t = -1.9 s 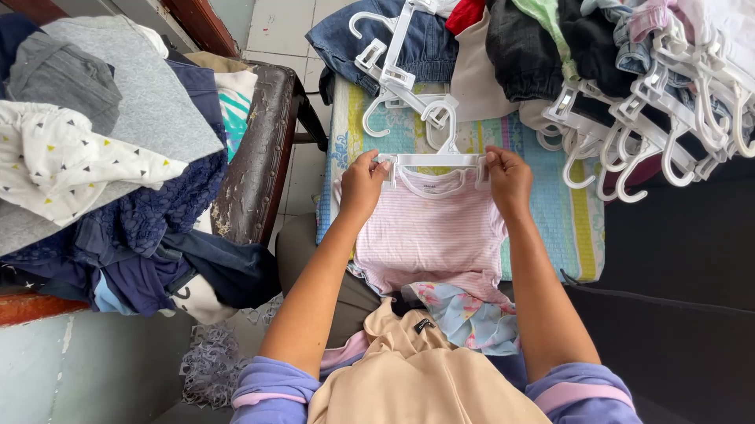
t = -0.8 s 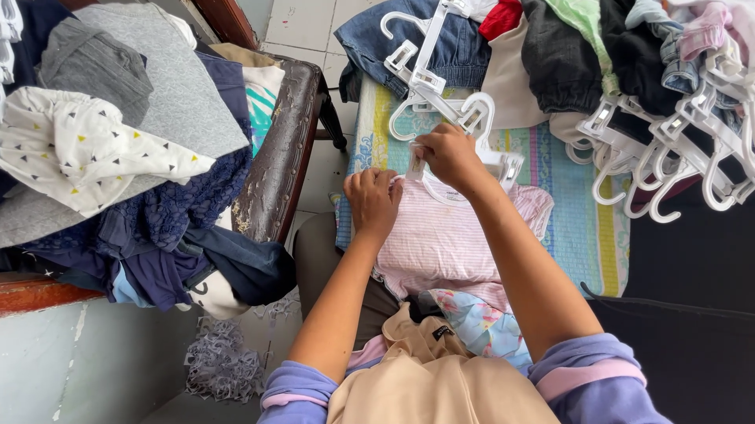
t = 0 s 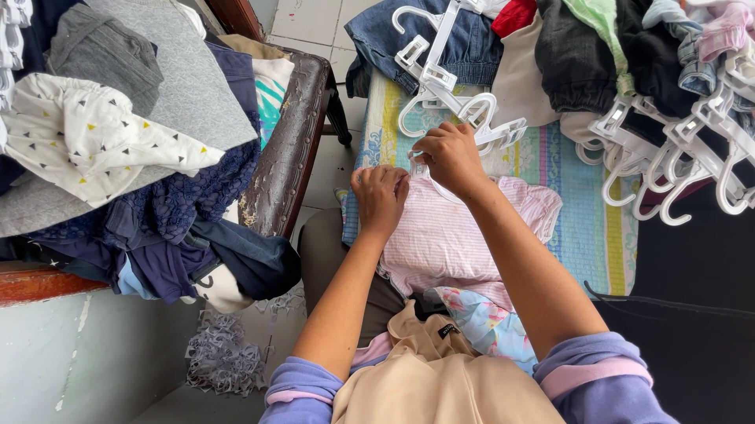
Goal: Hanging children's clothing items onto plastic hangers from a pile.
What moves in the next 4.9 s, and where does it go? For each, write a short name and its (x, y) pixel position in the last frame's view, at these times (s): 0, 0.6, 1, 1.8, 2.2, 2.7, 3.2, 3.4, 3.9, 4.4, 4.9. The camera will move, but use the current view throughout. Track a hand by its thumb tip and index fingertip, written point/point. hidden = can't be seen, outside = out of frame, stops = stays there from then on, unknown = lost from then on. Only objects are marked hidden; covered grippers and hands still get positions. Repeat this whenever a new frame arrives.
pink striped dress with blue floral ruffle: (442, 241) (444, 242) (445, 250) (469, 245) (474, 254) (489, 269) (487, 284) stops
white plastic clip hanger: (474, 140) (467, 151) (460, 159) (451, 157) (458, 166) (481, 187) (466, 212) (461, 213) (459, 214) (457, 217) (452, 224)
left hand: (407, 177)/(406, 175) (404, 176)/(401, 175) (395, 180)/(396, 167) (495, 155)/(495, 145) (509, 161)/(503, 151) (517, 197)/(510, 181) (499, 219)/(489, 208) (498, 221)/(488, 213) (494, 221)/(484, 214) (491, 220)/(479, 215) (496, 220)/(486, 218)
right hand: (416, 158)/(417, 153) (412, 169)/(411, 163) (421, 179)/(422, 150) (506, 199)/(508, 193) (510, 208)/(514, 200) (528, 221)/(536, 218) (526, 225)/(531, 223) (523, 221)/(529, 221) (518, 224)/(519, 220) (515, 223)/(520, 223) (507, 220)/(512, 220)

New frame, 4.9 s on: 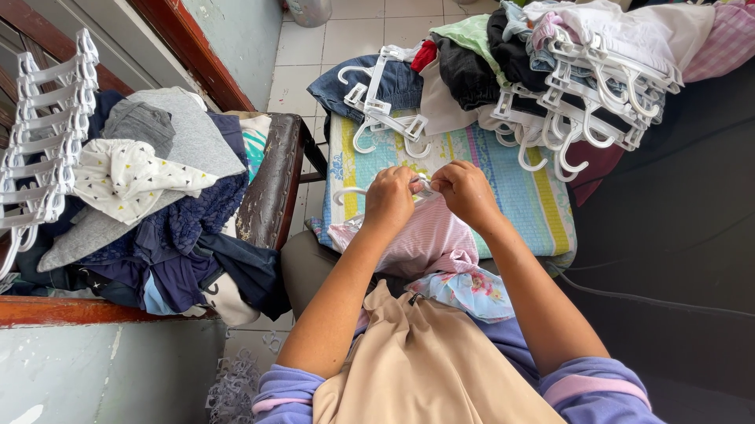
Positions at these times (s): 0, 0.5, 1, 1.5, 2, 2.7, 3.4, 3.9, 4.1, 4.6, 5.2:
pink striped dress with blue floral ruffle: (428, 240) (434, 236) (428, 231) (427, 246) (409, 244) (404, 239) (406, 239) (392, 243) stops
white plastic clip hanger: (389, 194) (403, 189) (429, 163) (422, 206) (426, 205) (428, 201) (408, 198) stops
left hand: (420, 183)/(412, 183) (405, 196)/(409, 178) (373, 197)/(369, 206) (377, 228)/(372, 230) (374, 224)/(373, 224) (373, 206)/(375, 210) (359, 214)/(355, 212) (444, 232)/(433, 220) (443, 229)/(436, 216) (448, 228)/(438, 218) (442, 223)/(435, 219)
right hand: (432, 184)/(435, 184) (444, 191)/(445, 184) (484, 164)/(481, 170) (465, 210)/(478, 201) (378, 211)/(381, 206) (382, 197)/(385, 197) (426, 209)/(420, 199) (454, 215)/(456, 206) (448, 201)/(455, 188) (443, 194)/(442, 185) (443, 189)/(442, 187)

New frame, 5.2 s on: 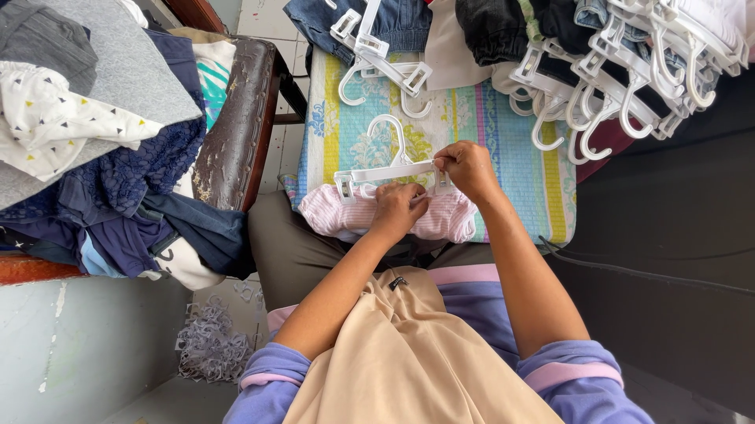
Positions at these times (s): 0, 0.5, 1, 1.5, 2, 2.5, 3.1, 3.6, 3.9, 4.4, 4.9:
pink striped dress with blue floral ruffle: (372, 214) (370, 215) (373, 213) (372, 214) (395, 217) (395, 217) (384, 172) outside (388, 71) (386, 115) (388, 119)
white plastic clip hanger: (393, 172) (391, 172) (388, 173) (393, 171) (395, 179) (391, 183) (407, 73) outside (412, 177) (407, 216) (406, 217)
left hand: (431, 200)/(423, 195) (432, 193)/(426, 187) (430, 185)/(424, 185) (426, 184)/(423, 186) (334, 198)/(328, 177) (327, 204)/(323, 189) (316, 99)/(297, 82) unknown
right hand: (436, 162)/(435, 159) (434, 161)/(434, 160) (433, 164)/(432, 163) (437, 162)/(434, 163) (451, 201)/(458, 181) (451, 187)/(459, 180) (475, 99)/(509, 79) outside (479, 142)/(479, 148) (473, 216)/(468, 200) (470, 193)/(476, 191)

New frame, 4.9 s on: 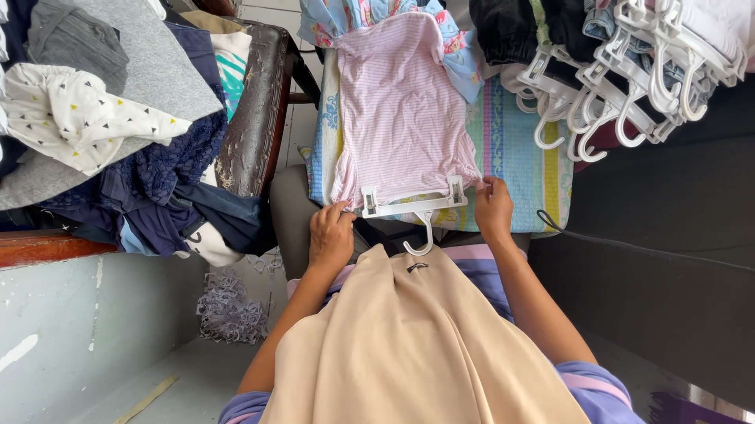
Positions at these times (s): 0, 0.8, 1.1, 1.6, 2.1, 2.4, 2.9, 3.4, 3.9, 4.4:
pink striped dress with blue floral ruffle: (401, 112) (410, 114) (408, 110) (409, 112) (410, 110) (409, 110) (408, 110) (410, 111) (411, 115) (401, 85)
white plastic clip hanger: (415, 206) (418, 213) (419, 212) (422, 212) (421, 216) (420, 219) (424, 212) (420, 214) (414, 215) (382, 130)
left hand: (349, 224)/(353, 219) (346, 221)/(350, 220) (346, 222)/(352, 220) (412, 211)/(413, 211) (444, 185)/(454, 176) (442, 185)/(453, 168) (413, 186)/(427, 161) (363, 219)/(365, 199) (365, 205)/(359, 203) (345, 200)/(323, 179)
right hand: (476, 185)/(482, 182) (506, 168)/(515, 170) (507, 175)/(518, 171) (469, 207)/(471, 213) (464, 213)/(469, 211) (463, 216)/(466, 216) (466, 211)/(475, 202) (464, 216)/(457, 190) (448, 222)/(446, 197) (426, 169)/(435, 166)

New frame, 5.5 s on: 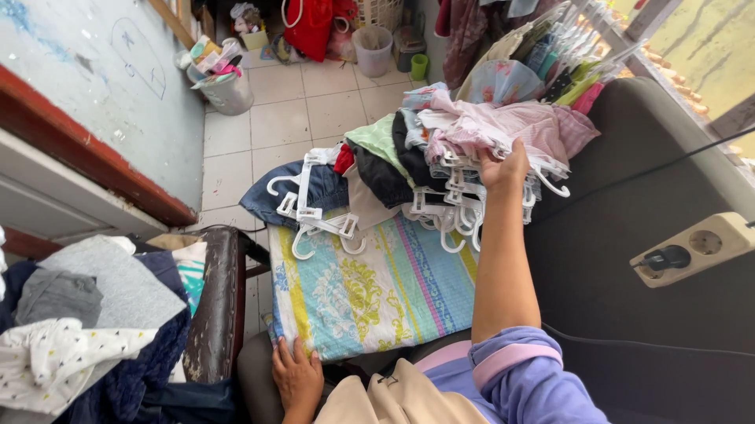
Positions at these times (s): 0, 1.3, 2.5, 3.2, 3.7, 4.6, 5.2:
pink striped dress with blue floral ruffle: (507, 127) (451, 143) stops
white plastic clip hanger: (519, 161) (500, 176) stops
white plastic clip hanger: (327, 227) (326, 233) (317, 308) (323, 321) (323, 321) (336, 312) (373, 234)
white plastic clip hanger: (304, 185) (304, 185) (304, 185) (304, 192) (309, 207) (336, 288) (373, 216)
left hand: (314, 353)/(296, 336) (310, 362)/(293, 346) (310, 358)/(291, 343) (318, 368)/(297, 338) (318, 360)/(296, 337) (270, 363)/(266, 337) (35, 378)/(43, 374)
right hand: (520, 137)/(516, 143) (341, 283)/(350, 257) (349, 318)/(349, 307) (313, 239)/(317, 213) (307, 248)/(312, 240) (366, 328)/(362, 315) (384, 260)/(388, 256)

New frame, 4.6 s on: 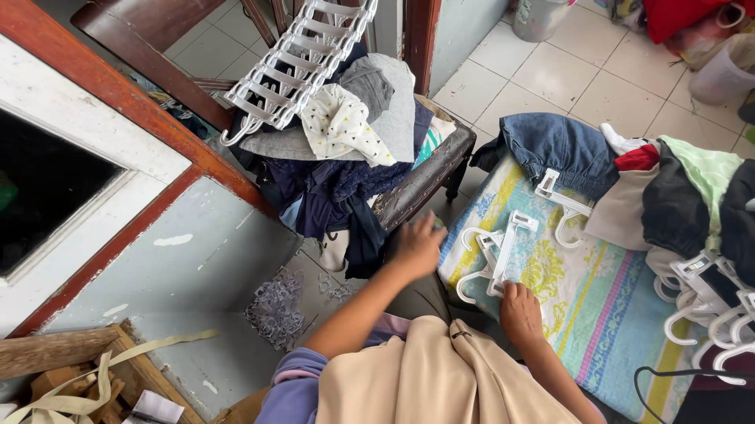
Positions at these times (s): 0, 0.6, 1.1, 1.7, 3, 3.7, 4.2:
white plastic clip hanger: (492, 264) (589, 239) (569, 237) (573, 224) (583, 223) stops
white plastic clip hanger: (507, 247) (603, 225) (585, 219) (598, 201) (636, 194) stops
white triangle-print shorts: (339, 124) (345, 129) (405, 128) (491, 250) (513, 258) (544, 262) (502, 298)
left hand: (430, 250)/(443, 230) (334, 122)/(336, 124) (377, 80)/(399, 76) (482, 208)/(503, 222) (460, 281)/(471, 276) (475, 255)/(475, 253) (471, 248)/(466, 249)
right hand: (503, 298)/(508, 287) (572, 267)/(580, 268) (555, 272)/(567, 260) (553, 252)/(572, 239) (544, 318)/(538, 305) (608, 307)/(603, 301) (564, 287)/(567, 290)

